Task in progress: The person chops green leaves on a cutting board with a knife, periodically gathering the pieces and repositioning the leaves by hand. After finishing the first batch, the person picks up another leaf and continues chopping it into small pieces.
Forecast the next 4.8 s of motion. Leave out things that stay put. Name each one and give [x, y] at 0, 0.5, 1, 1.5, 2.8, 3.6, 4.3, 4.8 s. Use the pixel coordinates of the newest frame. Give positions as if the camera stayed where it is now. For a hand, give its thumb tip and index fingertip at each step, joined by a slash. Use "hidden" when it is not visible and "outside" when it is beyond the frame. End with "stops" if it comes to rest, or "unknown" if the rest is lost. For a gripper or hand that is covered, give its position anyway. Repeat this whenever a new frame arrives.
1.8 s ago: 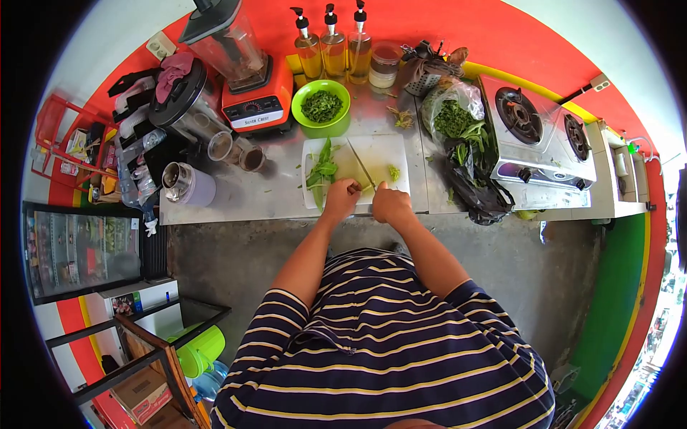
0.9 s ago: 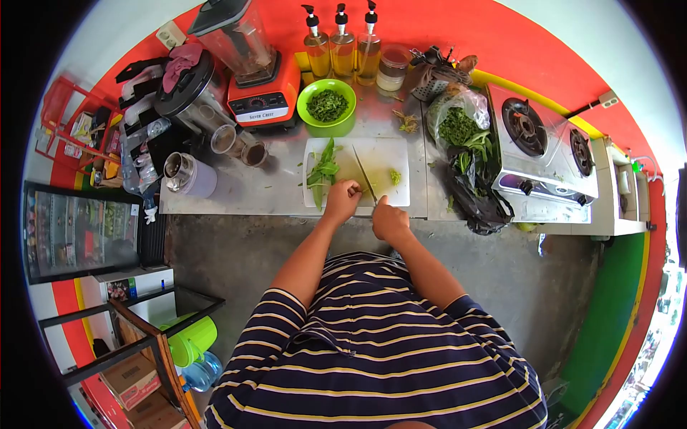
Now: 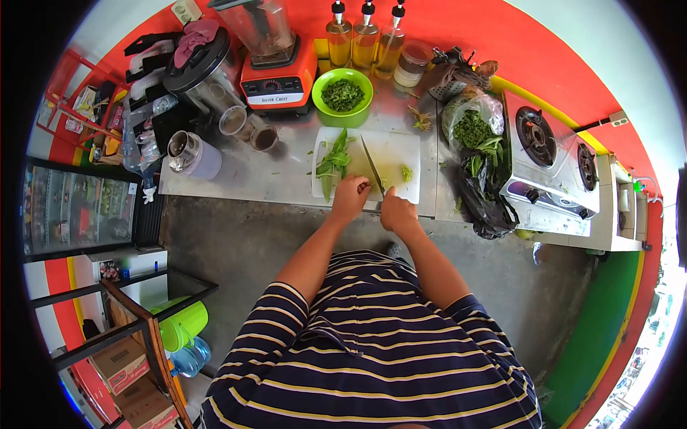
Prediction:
thin green leaf stalks: [370, 187] [370, 185] [368, 186] [368, 188] [366, 185] [365, 186] [363, 187] [341, 183]
right hand: [388, 210]/[395, 196] [386, 210]/[393, 194] [382, 215]/[390, 198] [379, 213]/[387, 195] [378, 209]/[385, 191] [378, 208]/[386, 193] [375, 218]/[383, 201] [372, 210]/[379, 197]

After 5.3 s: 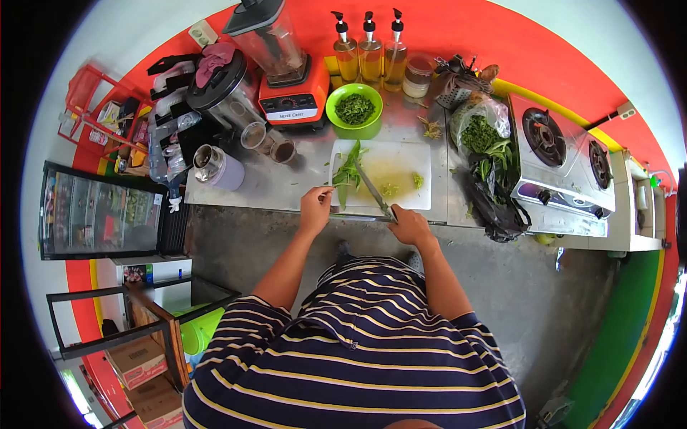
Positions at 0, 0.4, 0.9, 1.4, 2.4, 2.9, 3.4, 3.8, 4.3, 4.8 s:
kitchen knife: [375, 192] [391, 208] [419, 193] [421, 189] [408, 175] [404, 174] [402, 168] [400, 168] [399, 170] [399, 174]
thin green leaf stalks: [334, 188] [325, 189] [333, 183] [330, 176] [398, 188] [398, 190] [399, 186] stops
small heap of chopped greens: [389, 189] [389, 189] [417, 180] stops
left hand: [329, 191]/[331, 186] [326, 188]/[327, 181] [336, 184]/[335, 180] [333, 174]/[330, 171] [393, 187]/[395, 185] [392, 190]/[395, 183] stops
right hand: [390, 223]/[395, 211] [412, 231]/[415, 220] [430, 223]/[435, 215] [429, 219]/[436, 209] [414, 206]/[423, 199] [408, 211]/[416, 202] [407, 206]/[417, 196] [407, 203]/[415, 194] [408, 206]/[414, 196] [406, 212]/[413, 204]

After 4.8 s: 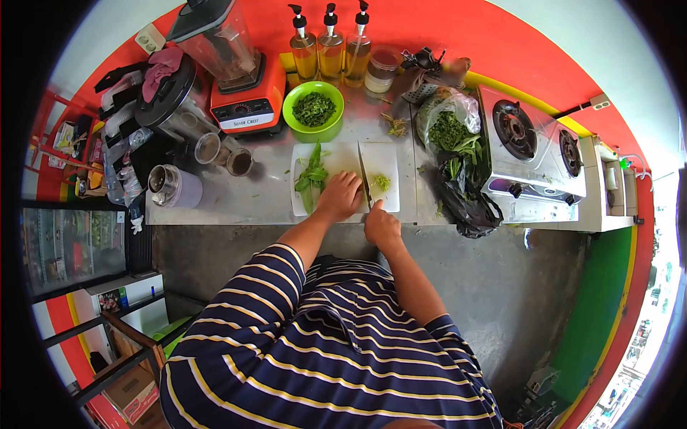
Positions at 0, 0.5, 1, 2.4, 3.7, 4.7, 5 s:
kitchen knife: [365, 178] [362, 174] [361, 172] [360, 176] [362, 195] [386, 191] [379, 199]
green leaf sprig: [313, 173] [313, 173] [313, 173] [313, 173] [310, 176] [309, 159] [292, 164]
left hand: [360, 191]/[358, 184] [355, 191]/[355, 184] [357, 190]/[356, 184] [359, 188]/[359, 182] [304, 187]/[299, 183] [285, 155]/[289, 152] [274, 169]/[284, 164]
right hand: [374, 217]/[381, 207] [369, 214]/[377, 204] [369, 208]/[377, 198] [363, 220]/[373, 208] [387, 224]/[390, 211] [409, 222]/[410, 217] [398, 229]/[401, 224]

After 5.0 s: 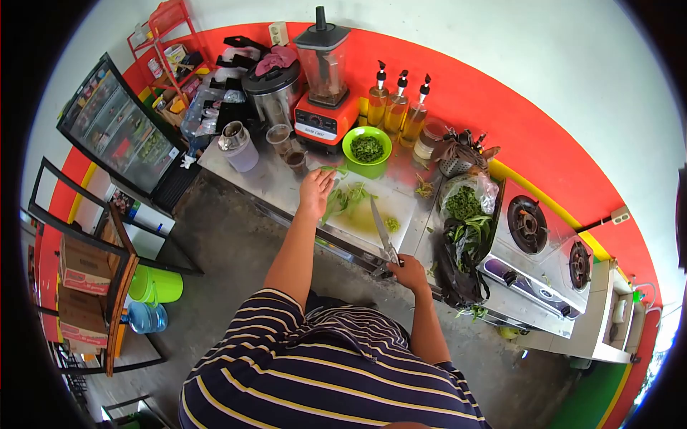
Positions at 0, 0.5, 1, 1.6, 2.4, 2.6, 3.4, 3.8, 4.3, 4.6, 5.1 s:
kitchen knife: [383, 232] [376, 210] [367, 206] [378, 233] [383, 230] [385, 241] [380, 226] [380, 221] [380, 217] [375, 217] [374, 212]
green leaf sprig: [332, 172] [299, 184] [304, 194] [348, 203] [367, 224] stops
left hand: [317, 166]/[326, 167] [290, 171]/[295, 173] [304, 186]/[308, 182] [346, 204]/[354, 196] [361, 225]/[369, 218] [367, 224]/[370, 215] [362, 226]/[370, 225] [363, 228]/[370, 224] [360, 223]/[369, 224] [362, 228]/[365, 228] [369, 225]/[368, 221]
right hand: [388, 262]/[393, 262] [366, 232]/[374, 239] [363, 230]/[368, 237] [386, 260]/[390, 260] [382, 253]/[390, 256] [386, 265]/[395, 269] [382, 251]/[390, 253] [382, 247]/[386, 246] [379, 244]/[385, 241] [374, 247]/[379, 246] [372, 247]/[378, 242]

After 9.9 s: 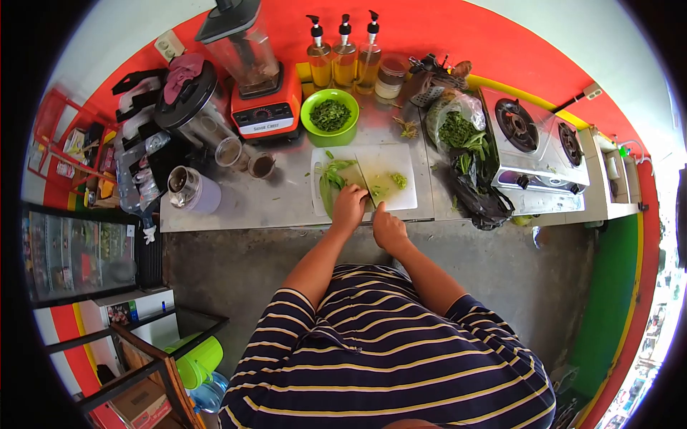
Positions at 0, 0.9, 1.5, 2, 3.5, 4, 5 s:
kitchen knife: [366, 183] [363, 185] [382, 179] [384, 178] [375, 185] [373, 183] [370, 179]
left hand: [365, 194]/[365, 191] [362, 195]/[363, 192] [366, 192]/[367, 191] [380, 193]/[378, 190] [375, 196]/[375, 194] stops
right hand: [380, 220]/[383, 211] [372, 220]/[378, 209] [398, 208]/[401, 202] [393, 206]/[401, 202] [391, 221]/[394, 209] [385, 221]/[392, 207] [385, 214]/[389, 204]

